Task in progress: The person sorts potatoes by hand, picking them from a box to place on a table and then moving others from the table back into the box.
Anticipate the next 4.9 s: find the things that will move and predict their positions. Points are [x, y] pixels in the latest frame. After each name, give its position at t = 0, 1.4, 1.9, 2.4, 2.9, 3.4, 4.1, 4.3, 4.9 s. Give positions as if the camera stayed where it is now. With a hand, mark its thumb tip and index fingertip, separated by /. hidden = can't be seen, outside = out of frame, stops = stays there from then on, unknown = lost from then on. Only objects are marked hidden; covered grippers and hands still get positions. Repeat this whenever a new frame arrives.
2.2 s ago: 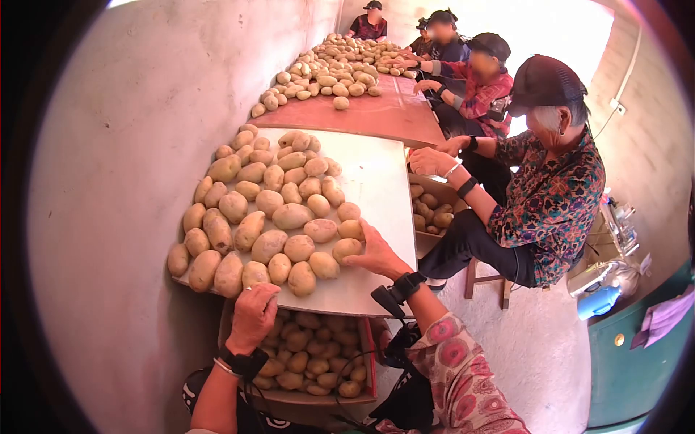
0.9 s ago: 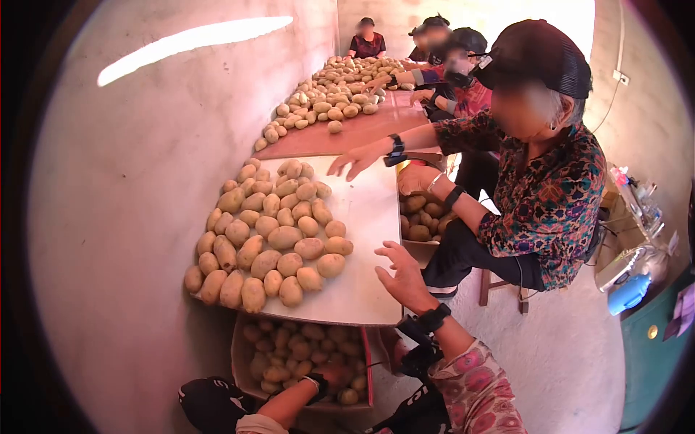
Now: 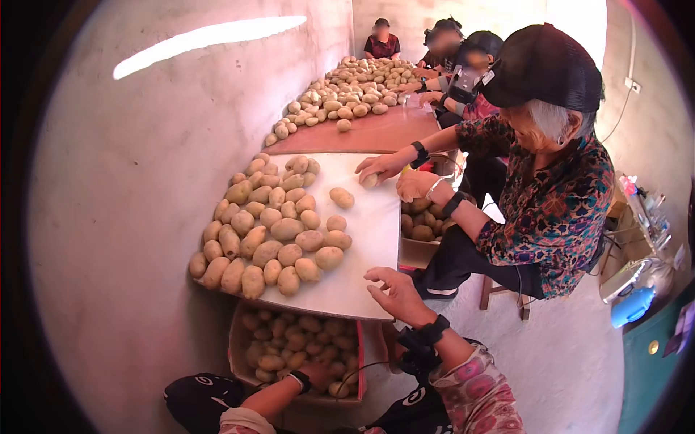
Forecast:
oval tan potato: hidden [316, 325] [356, 260] [356, 254] [356, 251] [369, 255] [367, 249] stops
plump yellow potato: hidden [310, 371] [251, 353] [294, 338] [342, 287] [353, 278] stops
left hand: [325, 383]/[337, 373] [308, 370]/[309, 354] [241, 355]/[249, 347] [299, 349]/[284, 331] [342, 300]/[337, 280] [357, 290]/[347, 260] [340, 304]/[322, 277] [298, 350]/[293, 340] [325, 367]/[328, 349]
right hand: [370, 289]/[368, 276] [323, 339]/[318, 314] [360, 271]/[360, 257] [358, 264]/[362, 256] [359, 270]/[362, 258] [369, 287]/[371, 267] [376, 272]/[378, 257] [384, 291]/[383, 284] [388, 344]/[381, 331]

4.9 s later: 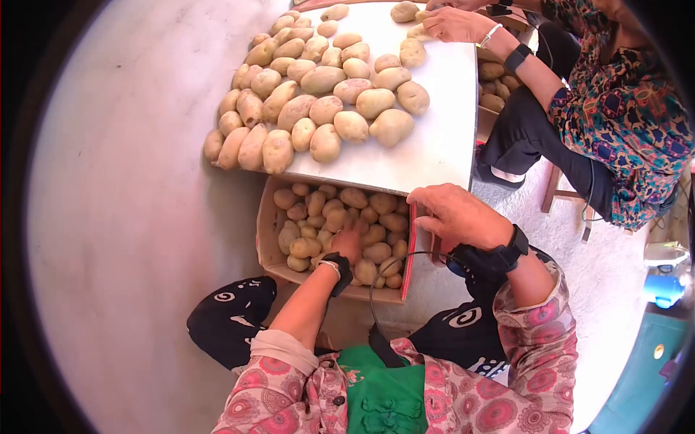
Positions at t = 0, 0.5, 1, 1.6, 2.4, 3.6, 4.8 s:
round orange-tan potato: hidden hidden hidden hidden hidden [341, 228] [404, 159]
left hand: [356, 243]/[362, 222] [369, 240]/[362, 227] [366, 179]/[342, 152] [333, 203]/[326, 182] [287, 207]/[282, 187] [339, 226]/[343, 202] [342, 255]/[345, 243]
right hand: [421, 219]/[415, 200] [420, 217]/[417, 201] [415, 214]/[410, 198] [415, 195]/[411, 180] [400, 147]/[398, 138] [350, 240]/[339, 206] [402, 176]/[415, 147]

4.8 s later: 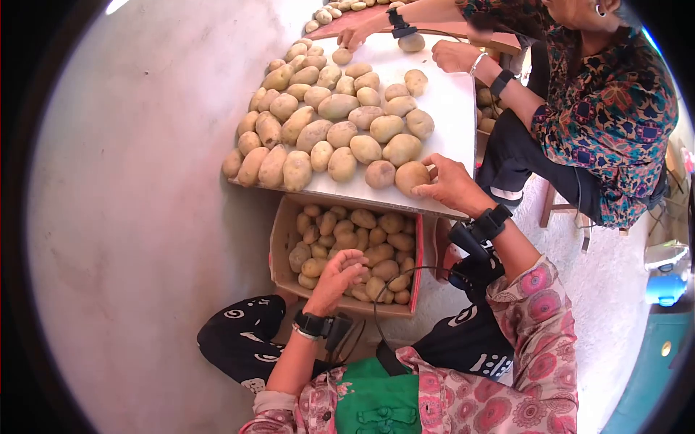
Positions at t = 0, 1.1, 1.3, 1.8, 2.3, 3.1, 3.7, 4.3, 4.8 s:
oblong yellow potato: hidden hidden hidden [342, 210] [445, 109] [419, 110] stops
left hand: [360, 265]/[361, 254] [319, 264]/[306, 258] [336, 272]/[320, 268] [342, 215]/[346, 203] [351, 230]/[347, 213] [306, 253]/[306, 246] [328, 280]/[321, 267] [345, 281]/[330, 281] [363, 253]/[358, 221]
right hand: [415, 190]/[425, 165] [437, 137]/[438, 126] [425, 149]/[422, 137] [356, 243]/[350, 203] [437, 113]/[448, 101] [424, 109]/[439, 92] [419, 145]/[414, 136] [421, 130]/[419, 122] [382, 223]/[366, 195]

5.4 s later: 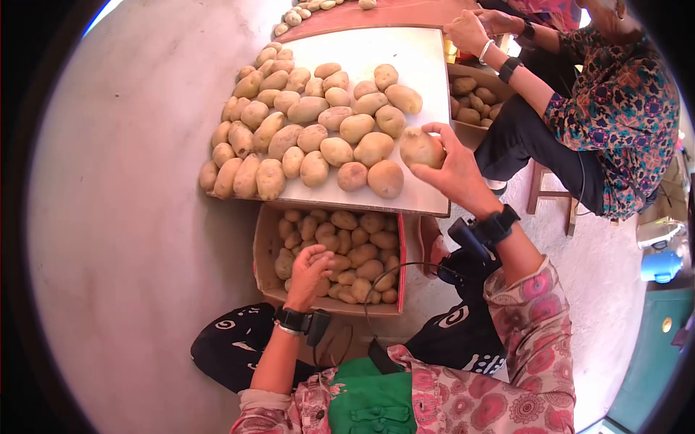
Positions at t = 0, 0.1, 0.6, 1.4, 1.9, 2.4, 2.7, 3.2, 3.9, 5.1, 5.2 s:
large blemished yellow potato: [421, 150] [420, 147] [408, 152] [409, 147] [411, 148] [414, 158] [402, 153] stops
large smooth yellow potato: hidden hidden hidden [329, 241] [320, 252] [339, 235] [356, 229] [371, 191] [416, 127] stops
left hand: [327, 257]/[324, 247] [321, 261]/[318, 252] [290, 264]/[290, 261] [339, 246]/[326, 230] [319, 246]/[318, 241] [313, 230]/[334, 222] [351, 250]/[344, 217] [380, 232]/[363, 191] [339, 238]/[322, 204] [195, 233]/[193, 222] [199, 237]/[196, 227]
right hand: [414, 168]/[427, 131] [415, 159]/[429, 129] [411, 169]/[419, 137] [436, 166]/[427, 123] [414, 165]/[423, 135] [421, 181]/[428, 142] [412, 181]/[413, 167] [373, 216]/[375, 171] [415, 132]/[433, 111] [357, 275]/[355, 265] [353, 284]/[352, 278]

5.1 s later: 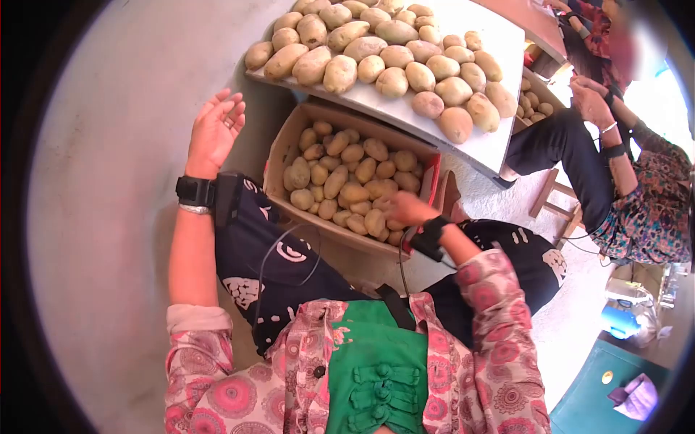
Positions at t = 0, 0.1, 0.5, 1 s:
left hand: [227, 103]/[227, 92] [228, 110]/[226, 100] [225, 119]/[224, 108] [223, 118]/[224, 111]
right hand: [381, 212]/[381, 201] [371, 220]/[371, 213] [363, 216]/[364, 215] [484, 180]/[493, 155]

